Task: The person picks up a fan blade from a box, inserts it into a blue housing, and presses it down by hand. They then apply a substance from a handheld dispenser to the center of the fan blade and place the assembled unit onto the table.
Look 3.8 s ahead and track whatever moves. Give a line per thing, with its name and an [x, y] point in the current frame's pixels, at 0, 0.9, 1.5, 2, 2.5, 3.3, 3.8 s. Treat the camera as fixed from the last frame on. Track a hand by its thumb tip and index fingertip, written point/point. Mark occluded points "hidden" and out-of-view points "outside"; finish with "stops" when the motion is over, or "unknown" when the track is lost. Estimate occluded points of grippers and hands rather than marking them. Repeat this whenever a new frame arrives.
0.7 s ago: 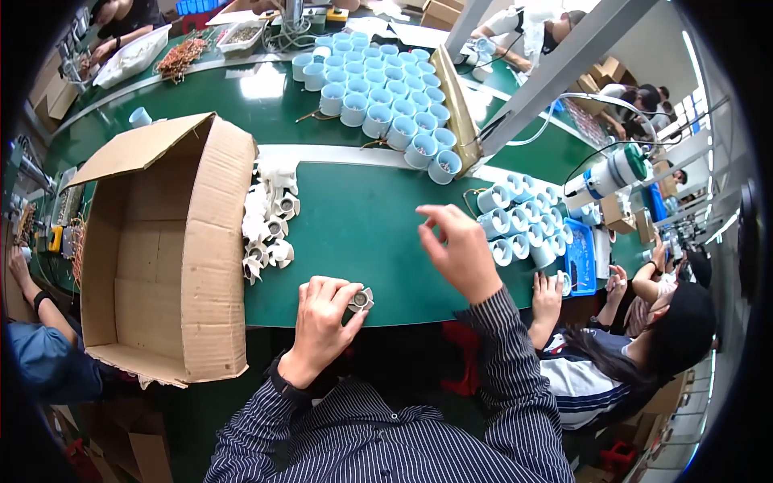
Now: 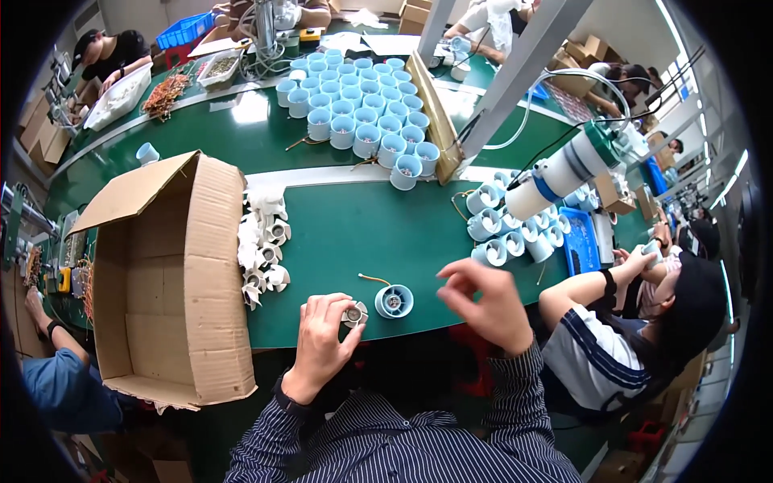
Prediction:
white fan blade: [354, 315] [367, 313] [370, 312] [370, 312] [370, 312] [368, 312] [389, 337]
white dispenser with green cap: [560, 173] [537, 215] [466, 260] [464, 263] [464, 265] [576, 194] [580, 174]
left hand: [358, 326]/[353, 304] [369, 323]/[368, 302] [371, 323]/[369, 301] [371, 323]/[370, 301] [371, 324]/[370, 301] [370, 325]/[367, 300] [393, 350]/[382, 315]
right hand: [441, 294]/[448, 284] [538, 247]/[515, 186] [442, 284]/[452, 233] [443, 284]/[454, 236] [445, 284]/[458, 237] [533, 233]/[573, 200] [409, 344]/[413, 331]

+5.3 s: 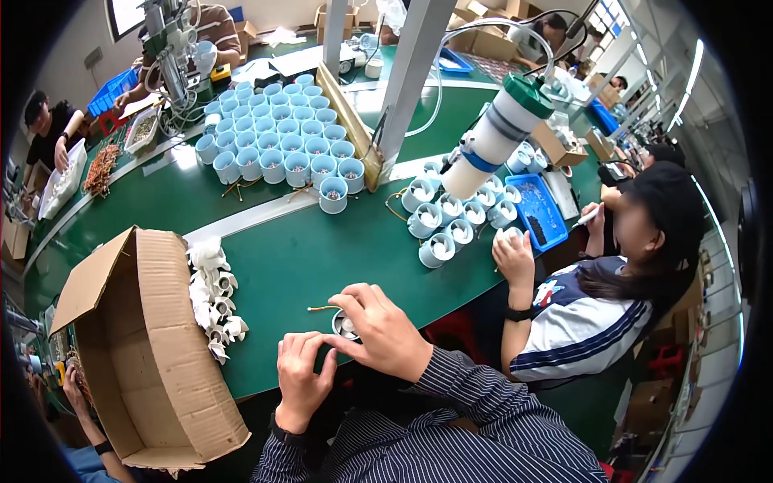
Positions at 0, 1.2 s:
white fan blade: [348, 325] [447, 235]
blue cylindrical housing with wire: [345, 325] [445, 238]
right hand: [340, 332]/[339, 312] [433, 267]/[435, 243]

